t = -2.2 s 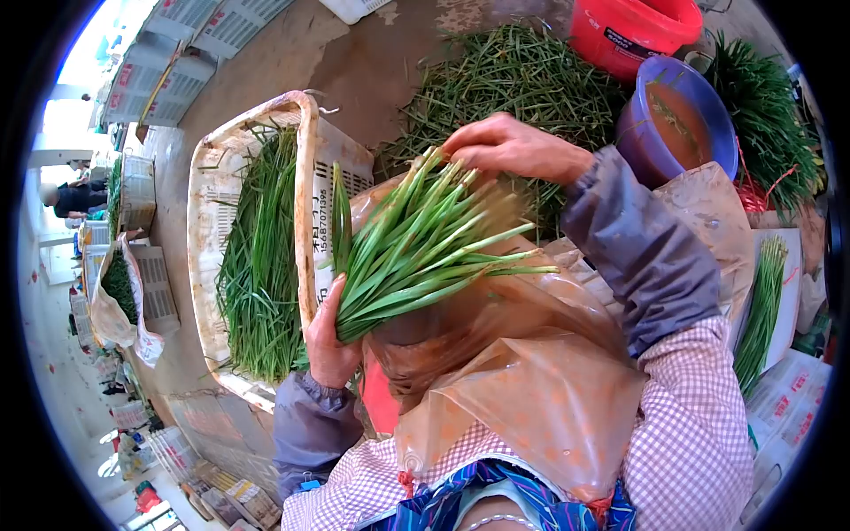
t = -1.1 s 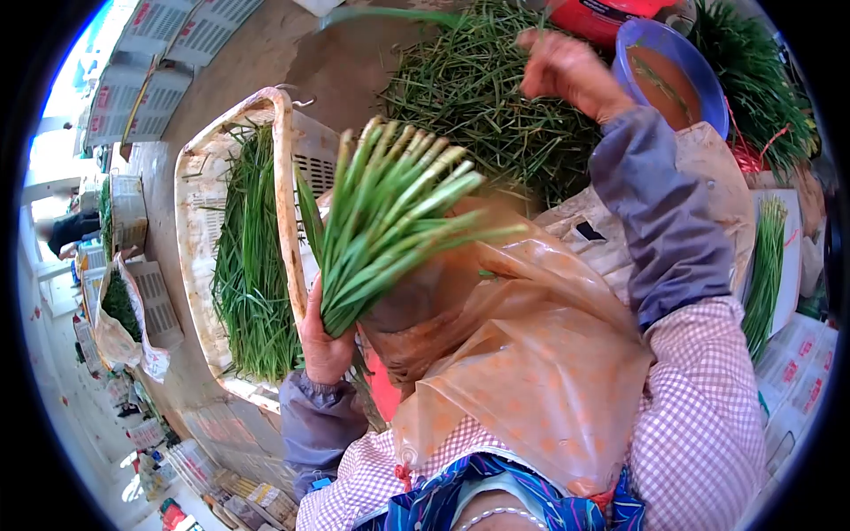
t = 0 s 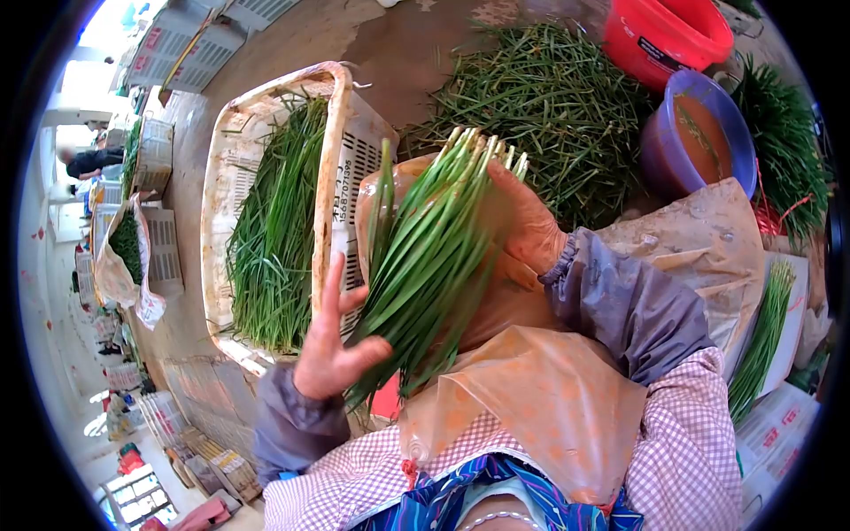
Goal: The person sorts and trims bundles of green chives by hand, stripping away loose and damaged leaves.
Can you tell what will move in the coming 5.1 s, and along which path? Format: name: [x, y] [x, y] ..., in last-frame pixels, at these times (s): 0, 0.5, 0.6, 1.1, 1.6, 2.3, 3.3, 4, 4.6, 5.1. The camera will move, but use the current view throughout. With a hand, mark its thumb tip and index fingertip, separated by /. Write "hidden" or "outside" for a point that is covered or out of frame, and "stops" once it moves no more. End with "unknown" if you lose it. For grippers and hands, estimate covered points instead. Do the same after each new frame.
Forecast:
bunch of green chives: [425, 259] [424, 251] [427, 248] [424, 265] [551, 99] [602, 56] [650, 150] [640, 168] [657, 177] [656, 189]
left hand: [390, 344]/[344, 261] [409, 185]/[402, 180] [421, 165]/[414, 159] [472, 174]/[470, 184] [348, 30]/[383, 23] [384, 37]/[393, 18] [481, 152]/[485, 135] [602, 155]/[597, 133] [553, 161]/[571, 143] [410, 64]/[407, 34]
right hand: [494, 160]/[460, 169] [493, 154]/[452, 154] [492, 158]/[456, 149] [473, 140]/[448, 131] outside outside [788, 158]/[784, 138] [765, 147]/[752, 130] [749, 132]/[759, 125] [731, 133]/[741, 120]

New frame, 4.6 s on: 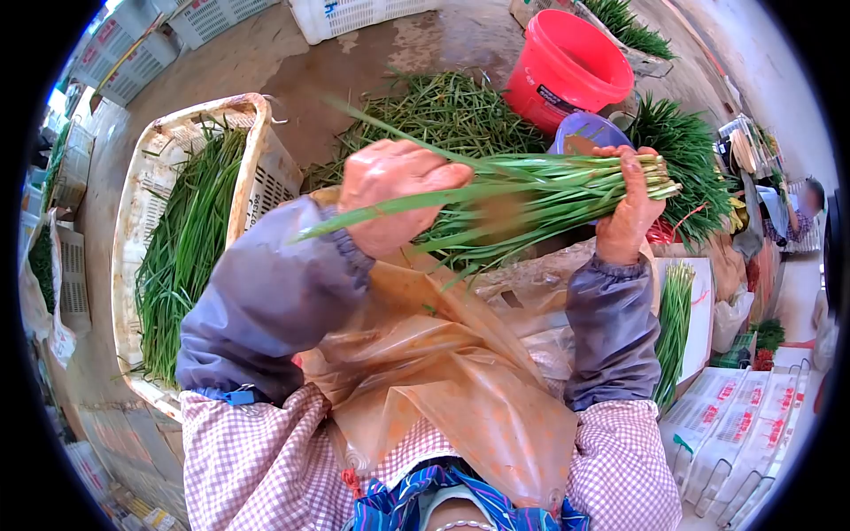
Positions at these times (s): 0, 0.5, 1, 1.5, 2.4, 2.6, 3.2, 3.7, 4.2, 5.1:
bunch of green chives: [538, 199] [540, 212] [632, 289] [747, 361] [720, 421] [722, 420] [788, 356] [531, 162] [395, 179] [402, 213]
left hand: [448, 191]/[464, 175] [336, 104]/[339, 77] [505, 260]/[522, 239] [476, 215]/[501, 183] [682, 362]/[694, 357] [697, 372]/[716, 364] [777, 316]/[801, 263] [552, 75]/[525, 24] [347, 96]/[360, 74] [393, 148]/[421, 133]
right hand: [626, 155]/[638, 149] [609, 159]/[620, 147] [791, 306]/[803, 275] unknown

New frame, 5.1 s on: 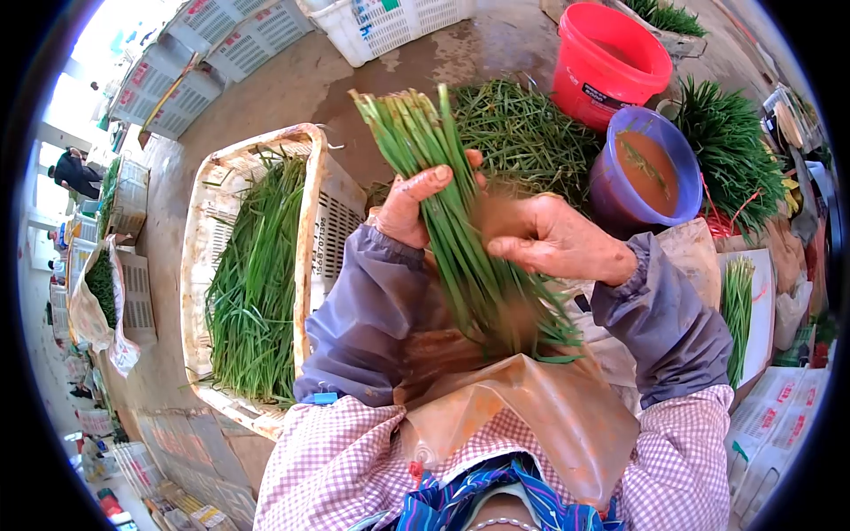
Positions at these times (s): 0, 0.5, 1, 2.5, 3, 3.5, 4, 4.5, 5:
bunch of green chives: [458, 232] [469, 245] [472, 237] [475, 232] [515, 180] [495, 178] [503, 172] [507, 178] [500, 175]
small clump of wet chive scraps: [641, 162] [641, 162] [641, 162] [641, 162] [641, 162] [641, 162] [626, 137] [661, 132] [665, 162]
left hand: [443, 171]/[470, 152] [471, 198]/[479, 167] [482, 194]/[489, 165] [464, 184]/[474, 146] [519, 141]/[519, 121] [490, 146]/[491, 124] [503, 140]/[501, 125] [507, 148]/[507, 125] [505, 146]/[505, 119]
right hand: [496, 250]/[491, 247] [640, 37]/[570, 6] [480, 149]/[491, 145] [587, 125]/[587, 131] [630, 167]/[627, 170] [657, 159]/[663, 167] [621, 124]/[616, 125] [654, 141]/[656, 147] [661, 153]/[661, 159]

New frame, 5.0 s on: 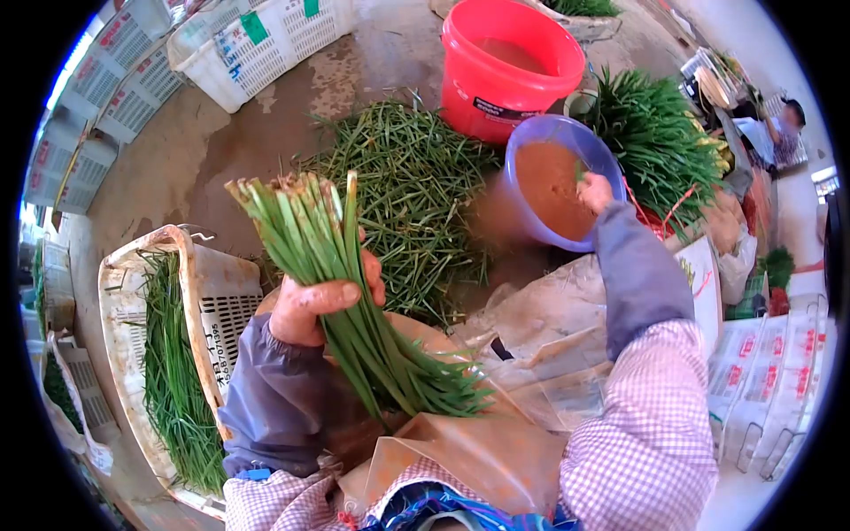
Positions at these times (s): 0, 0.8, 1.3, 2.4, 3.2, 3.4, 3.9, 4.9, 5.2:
bunch of green chives: [352, 319] [364, 273] [369, 271] [393, 364] [704, 367] [717, 397] [722, 398] [694, 349] [698, 345]
small clump of wet chive scraps: [580, 173] [554, 137] [525, 133] hidden hidden hidden hidden hidden hidden
left hand: [347, 288]/[354, 221] [356, 257]/[362, 212] [365, 253]/[366, 209] [345, 329]/[353, 234] [732, 355]/[726, 321] [709, 330]/[705, 310] [675, 300]/[678, 296] [688, 264]/[679, 255] [693, 258]/[686, 239]
right hand: [574, 164]/[575, 170] [558, 132]/[556, 136] [521, 133]/[521, 133] [403, 234]/[403, 219] [679, 394]/[658, 377] [713, 417]/[705, 392] [721, 401]/[720, 382] [662, 343]/[705, 326] [674, 348]/[714, 333]

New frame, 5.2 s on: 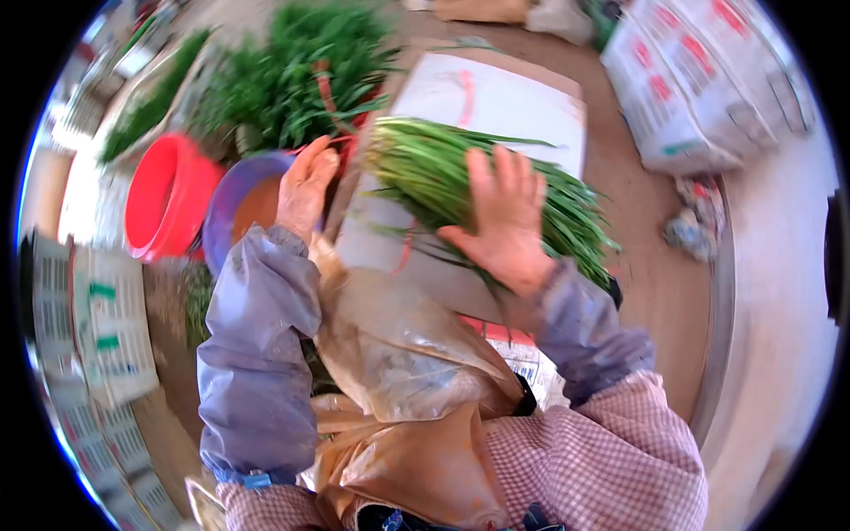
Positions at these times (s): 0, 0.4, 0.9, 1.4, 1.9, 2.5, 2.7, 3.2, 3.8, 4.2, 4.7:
bunch of green chives: hidden hidden hidden hidden [255, 519] [247, 505] [247, 508] [248, 512] [246, 508] outside [249, 523]
left hand: [333, 154]/[330, 137] [219, 446]/[228, 441] outside [239, 529]/[240, 527] [218, 490]/[216, 493] [234, 494]/[225, 496] [231, 499]/[226, 501] [233, 503]/[222, 504] [230, 501]/[224, 504] [233, 529]/[226, 528] [229, 517]/[219, 517]
right hand: [451, 230]/[479, 152] [262, 418]/[276, 400] [216, 478]/[209, 478] [236, 466]/[232, 466] [254, 455]/[248, 457] [257, 452]/[253, 452] [253, 450]/[248, 448] [249, 447]/[242, 447] [246, 446]/[241, 445] [201, 493]/[202, 493] [207, 513]/[211, 498]

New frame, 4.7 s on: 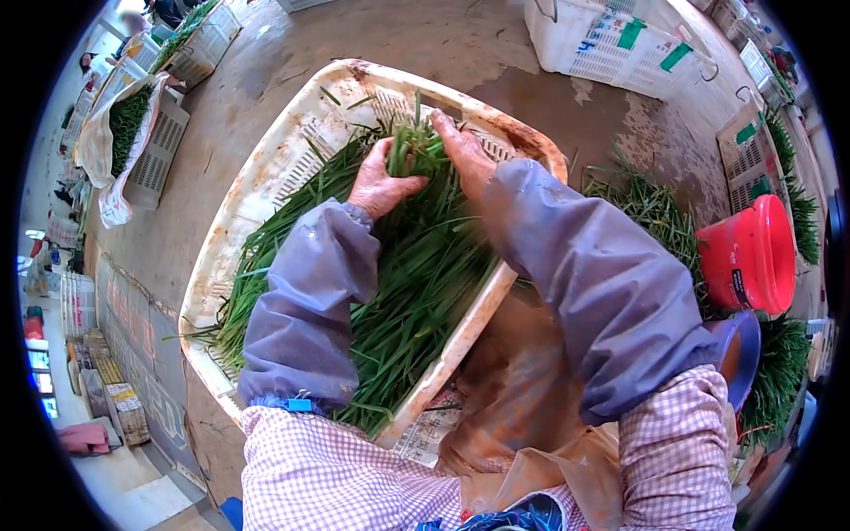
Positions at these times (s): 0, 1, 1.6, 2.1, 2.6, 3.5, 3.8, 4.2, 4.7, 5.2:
bunch of green chives: [398, 212] [319, 258] [643, 237] [630, 423] [667, 423] [640, 387] [616, 395] [615, 405] [592, 398] [583, 396]
left hand: [425, 180]/[408, 140] [405, 254]/[367, 197] [338, 306]/[325, 170] [697, 500]/[709, 401] [641, 481]/[651, 444] [597, 456]/[605, 427] [566, 462]/[592, 436] [557, 461]/[586, 438] [544, 458]/[569, 442] [531, 456]/[563, 436]
right hand: [432, 124]/[440, 131] [331, 230]/[339, 176] [773, 125]/[766, 92] [781, 283]/[776, 279] [743, 292]/[745, 292] [753, 326]/[749, 330] [672, 321]/[675, 311] [668, 361]/[656, 345] [698, 346]/[696, 332] [726, 368]/[717, 371]

